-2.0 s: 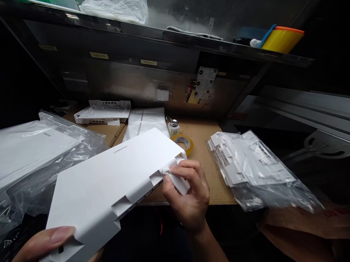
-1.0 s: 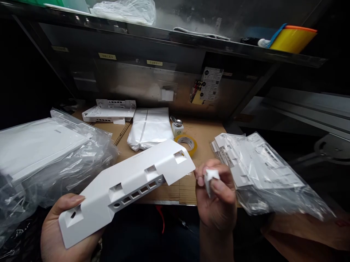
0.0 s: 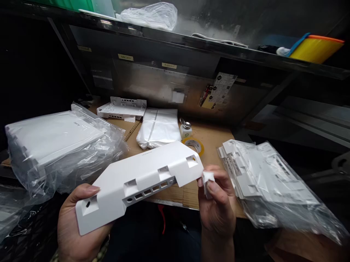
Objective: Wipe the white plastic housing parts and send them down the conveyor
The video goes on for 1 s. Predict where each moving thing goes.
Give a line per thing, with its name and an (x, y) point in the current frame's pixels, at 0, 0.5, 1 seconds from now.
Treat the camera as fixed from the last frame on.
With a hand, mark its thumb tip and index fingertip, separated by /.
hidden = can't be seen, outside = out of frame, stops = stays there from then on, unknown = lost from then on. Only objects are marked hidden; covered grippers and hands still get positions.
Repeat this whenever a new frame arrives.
white plastic router housing: (140, 182) (143, 174) (139, 174)
small folded white wipe: (208, 180) (182, 179) (148, 190)
left hand: (100, 191)/(106, 168) (109, 184)/(113, 163) (114, 184)/(113, 162)
right hand: (207, 182)/(208, 180) (182, 186)/(183, 180) (142, 190)/(140, 186)

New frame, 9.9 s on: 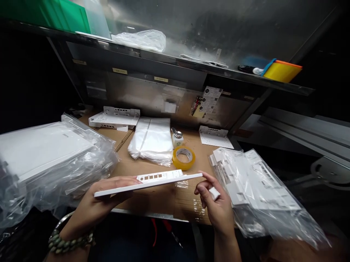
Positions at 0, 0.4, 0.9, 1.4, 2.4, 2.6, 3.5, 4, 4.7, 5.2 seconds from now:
white plastic router housing: (150, 183) (155, 186) (147, 176) (132, 171) (130, 171) (131, 168) (118, 175) (118, 179) (133, 191) (135, 191)
small folded white wipe: (214, 193) (213, 195) (203, 188) (170, 158) (113, 209) (115, 201) (182, 169) (183, 167) (183, 155) (135, 156)
left hand: (133, 192)/(137, 184) (131, 198)/(138, 188) (116, 173)/(127, 163) (105, 165)/(122, 155) (111, 161)/(108, 151) (114, 160)/(106, 149) (72, 171)/(89, 163) (83, 174)/(97, 168) (100, 195)/(88, 172) (132, 178)/(125, 158)
right hand: (199, 185)/(199, 174) (198, 186)/(197, 185) (192, 186)/(198, 174) (172, 161)/(170, 153) (117, 207)/(105, 207) (120, 207)/(110, 204) (189, 172)/(183, 165) (188, 170)/(182, 166) (188, 158)/(185, 153) (144, 162)/(133, 155)

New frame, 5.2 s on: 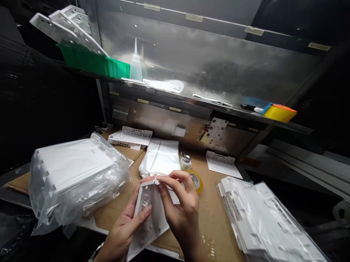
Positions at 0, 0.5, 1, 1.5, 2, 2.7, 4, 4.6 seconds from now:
white plastic router housing: (150, 215) (157, 205) (166, 198) (173, 196) (172, 194) (144, 185) (159, 176) (157, 174)
small folded white wipe: (159, 180) (192, 179) (219, 193) (219, 188) (216, 186) (188, 157) (170, 167) (173, 157)
left hand: (150, 201)/(143, 179) (144, 196)/(136, 175) (137, 183)/(150, 178) (143, 185)/(152, 188) (144, 186)/(156, 187) (135, 205)/(143, 192) (146, 198)/(151, 189) (146, 196)/(150, 186)
right hand: (164, 186)/(158, 179) (189, 183)/(188, 174) (226, 193)/(223, 186) (224, 186)/(222, 183) (221, 186)/(219, 183) (190, 157)/(188, 157) (169, 169)/(168, 169) (172, 159)/(170, 161)

